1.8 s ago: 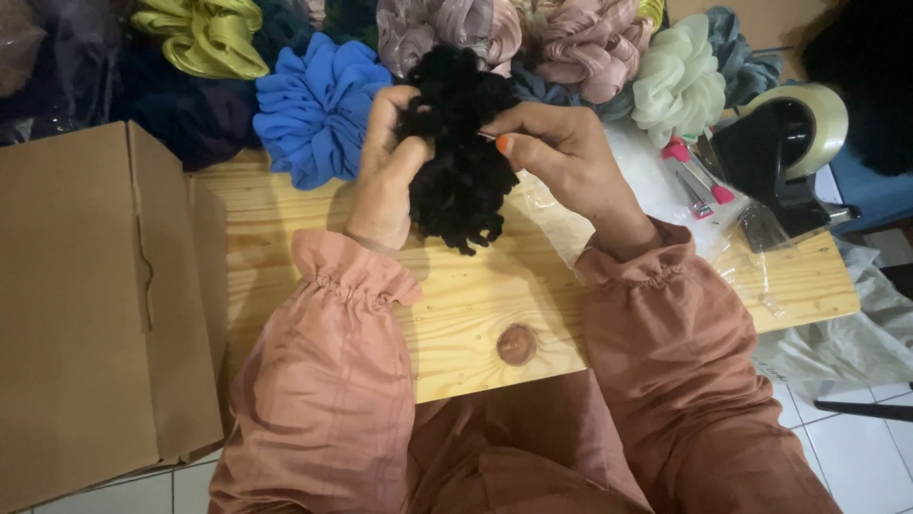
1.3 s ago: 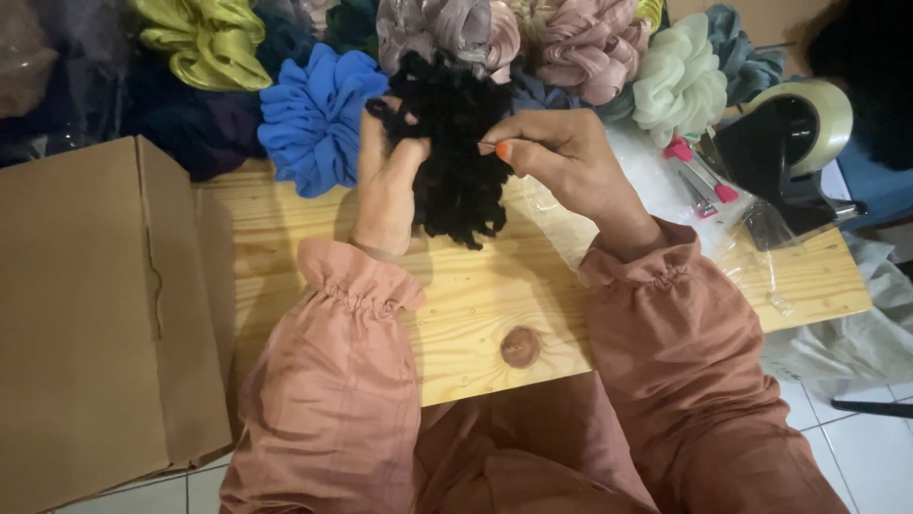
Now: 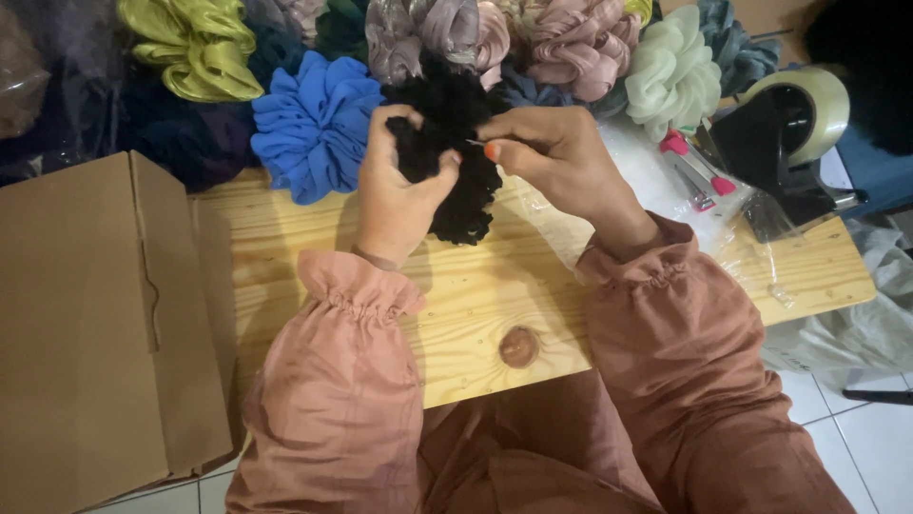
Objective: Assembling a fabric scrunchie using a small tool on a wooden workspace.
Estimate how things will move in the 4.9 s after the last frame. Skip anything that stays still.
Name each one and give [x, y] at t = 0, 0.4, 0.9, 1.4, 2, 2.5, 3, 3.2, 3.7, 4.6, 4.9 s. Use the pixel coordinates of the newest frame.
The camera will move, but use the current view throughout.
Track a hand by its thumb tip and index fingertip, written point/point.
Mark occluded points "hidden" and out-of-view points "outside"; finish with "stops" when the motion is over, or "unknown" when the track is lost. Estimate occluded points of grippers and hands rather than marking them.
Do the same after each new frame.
small thin metal tool: [478, 143] [489, 138] [495, 144] [490, 132] [496, 132] [498, 115] [490, 127] [485, 138] [491, 135] [511, 110] [508, 120]
left hand: [453, 152]/[419, 117] [438, 156]/[424, 131] [438, 149]/[418, 131] [430, 155]/[407, 127] [429, 164]/[421, 143] [445, 176]/[437, 161] [444, 157]/[418, 161] [451, 168]/[423, 161] [450, 178]/[417, 142] [454, 190]/[475, 157] [451, 189]/[474, 168]
right hand: [489, 142]/[472, 136] [500, 142]/[480, 115] [502, 145]/[476, 134] [504, 131]/[477, 124] [505, 134]/[482, 124] [508, 114]/[484, 112] [502, 132]/[477, 117] [495, 143]/[477, 127] [499, 136]/[485, 121] [523, 112]/[500, 105] [514, 123]/[495, 116]

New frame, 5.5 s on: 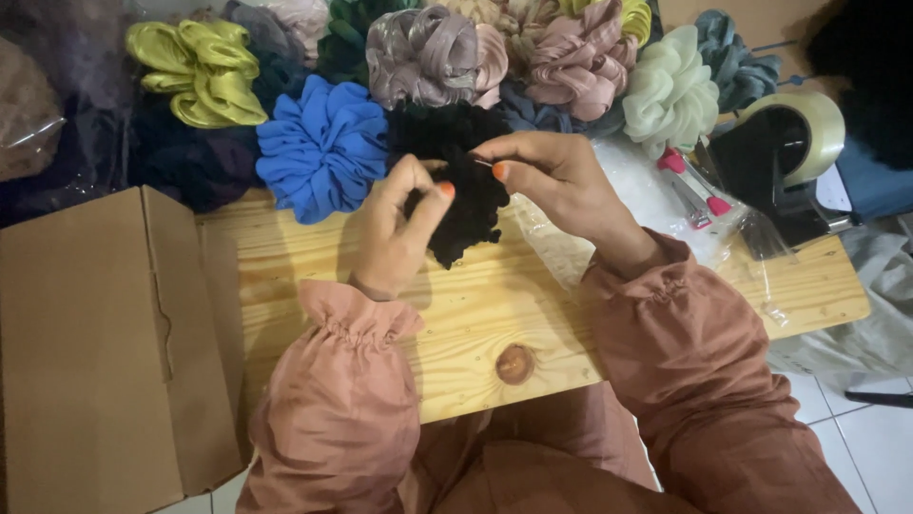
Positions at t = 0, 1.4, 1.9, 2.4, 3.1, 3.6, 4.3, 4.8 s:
small thin metal tool: [484, 163] [494, 148] [484, 160] [487, 182] [478, 175] [486, 158] [478, 172] [491, 164]
left hand: [441, 188]/[437, 201] [432, 199]/[461, 177] [465, 197]/[431, 197] [408, 172]/[409, 160] [436, 182]/[412, 184] [437, 191]/[411, 127] [461, 199]/[440, 182] [450, 200]/[435, 190]
right hand: [495, 165]/[472, 154] [507, 150]/[485, 148] [494, 159]/[473, 157] [493, 178]/[471, 177] [488, 172]/[467, 170] [497, 158]/[473, 152] [492, 171]/[469, 163] [498, 163]/[477, 154]

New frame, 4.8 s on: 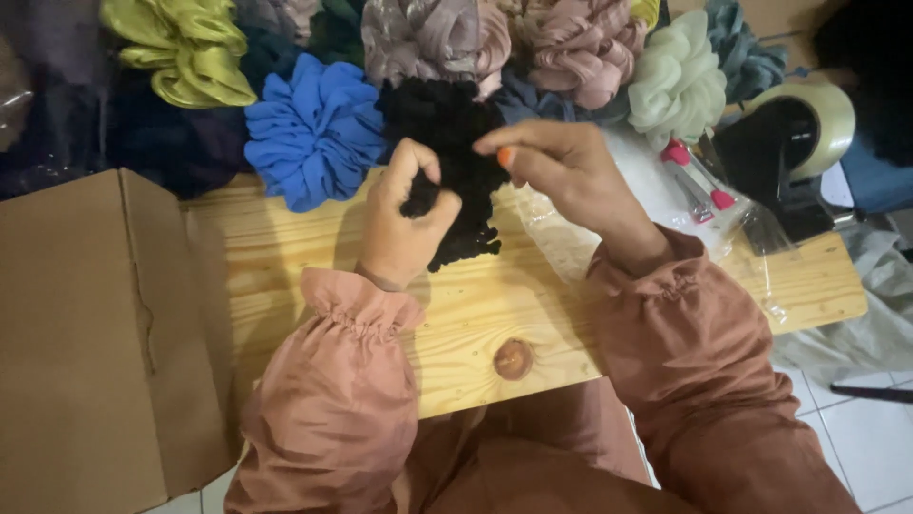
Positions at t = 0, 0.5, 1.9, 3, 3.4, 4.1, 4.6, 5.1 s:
left hand: [450, 189]/[434, 178] [463, 193]/[447, 154] [462, 171]/[428, 153] [469, 186]/[448, 184] [465, 189]/[443, 178] [472, 203]/[480, 177] [463, 171]/[441, 180] [472, 190]/[426, 104]
right hand: [501, 150]/[479, 140] [496, 162]/[474, 158] [508, 152]/[483, 142] [507, 148]/[478, 141] [501, 148]/[477, 143] [507, 144]/[483, 141] [503, 153]/[479, 152] [504, 150]/[483, 141]

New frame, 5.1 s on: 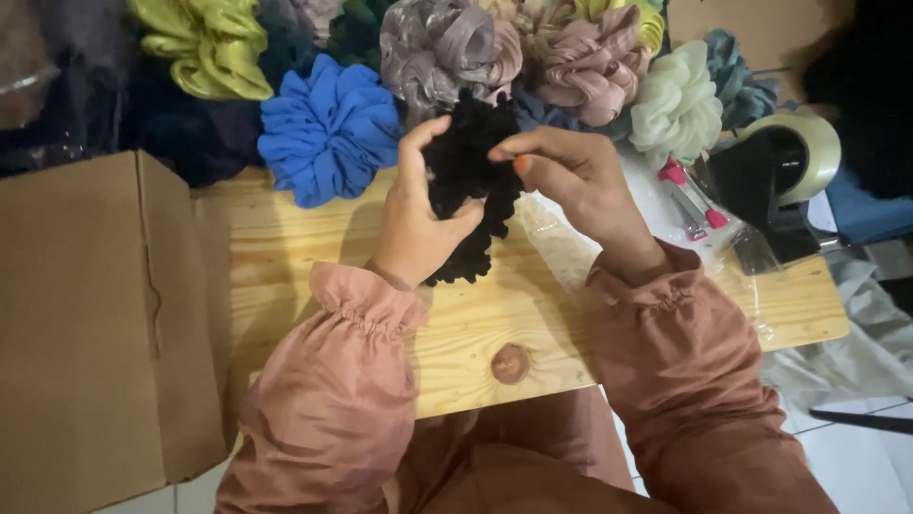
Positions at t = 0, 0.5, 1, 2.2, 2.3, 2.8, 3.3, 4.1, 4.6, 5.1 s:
black ruffled scrunchie: [469, 183] [472, 184] [472, 189] [470, 186] [469, 186] [469, 184] [468, 175] [460, 139] [457, 159] [462, 157]
small thin metal tool: [508, 156] [515, 147] [501, 163] [496, 179] [495, 185] [503, 160] [500, 161] [502, 154] [493, 168] [511, 151]
left hand: [481, 195]/[443, 109] [462, 195]/[435, 109] [453, 166]/[437, 181] [465, 186]/[450, 144] [464, 191]/[469, 149] [475, 199]/[478, 187] [452, 171]/[455, 191] [449, 174]/[432, 141] [449, 178]/[416, 174] [459, 179]/[442, 128]
right hand: [516, 158]/[496, 148] [522, 148]/[502, 144] [517, 157]/[487, 151] [510, 169]/[484, 154] [511, 175]/[482, 163] [517, 161]/[495, 154] [516, 162]/[491, 146] [516, 154]/[497, 135] [507, 167]/[486, 167] [524, 153]/[501, 134]

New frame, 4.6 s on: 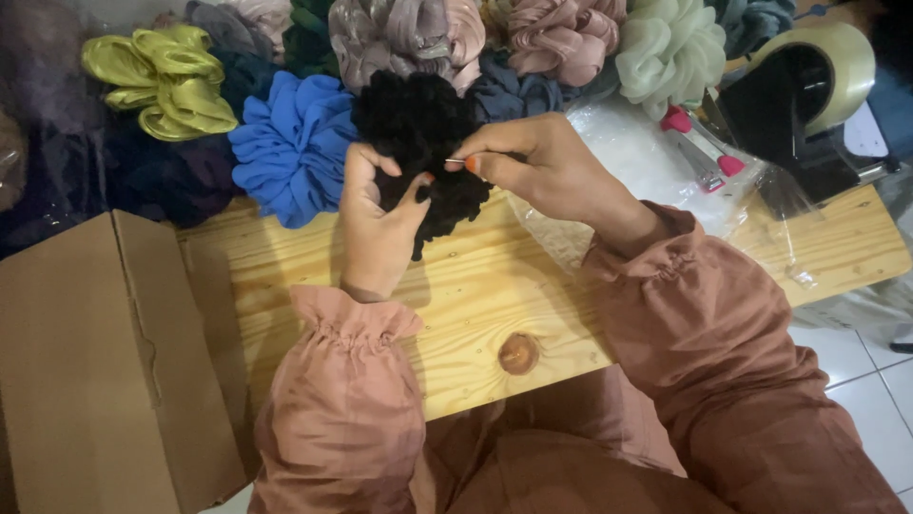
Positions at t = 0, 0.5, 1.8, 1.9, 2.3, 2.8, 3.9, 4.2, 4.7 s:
black ruffled scrunchie: [421, 157] [423, 155] [423, 159] [424, 158] [429, 155] [424, 157] [430, 166] [435, 163] [439, 161]
small thin metal tool: [455, 161] [470, 141] [461, 155] [469, 149] [461, 152] [470, 138] [466, 150] [464, 146] [457, 150]
left hand: [421, 176]/[385, 179] [428, 177]/[398, 128] [425, 184]/[398, 170] [430, 187]/[402, 170] [437, 197]/[403, 163] [431, 188]/[394, 128] [400, 141]/[404, 142] [439, 149]/[409, 143] [431, 156]/[407, 150]
right hand: [470, 158]/[448, 162] [482, 141]/[458, 124] [473, 152]/[449, 150] [483, 145]/[456, 143] [474, 154]/[451, 146] [484, 142]/[463, 141] [481, 156]/[461, 146] [481, 147]/[461, 146] [476, 148]/[455, 151]

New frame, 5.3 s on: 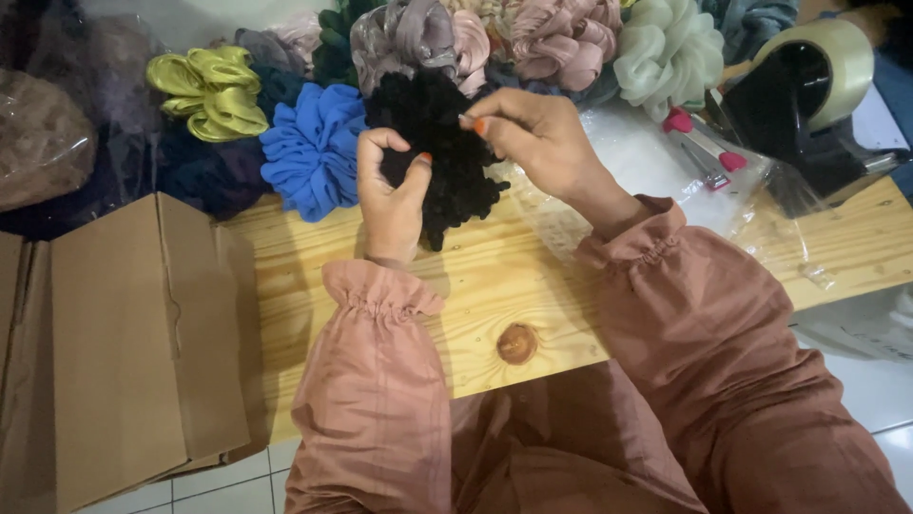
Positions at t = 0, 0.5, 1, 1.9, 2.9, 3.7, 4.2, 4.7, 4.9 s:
small thin metal tool: [469, 120] [457, 145] [465, 135] [468, 132] [477, 114] [458, 143] [465, 139] [458, 146] [459, 146]
left hand: [419, 156]/[404, 153] [432, 166]/[400, 107] [433, 176]/[442, 162] [431, 154]/[406, 173] [420, 152]/[401, 116] [457, 167]/[428, 183] [416, 165]/[402, 163] [421, 147]/[410, 153] [434, 150]/[406, 150]
right hand: [482, 121]/[467, 124] [469, 147]/[449, 126] [479, 135]/[457, 136] [486, 131]/[470, 138] [492, 116]/[468, 107] [473, 141]/[453, 146] [477, 136]/[458, 143] [473, 147]/[449, 142] [474, 146]/[452, 144]

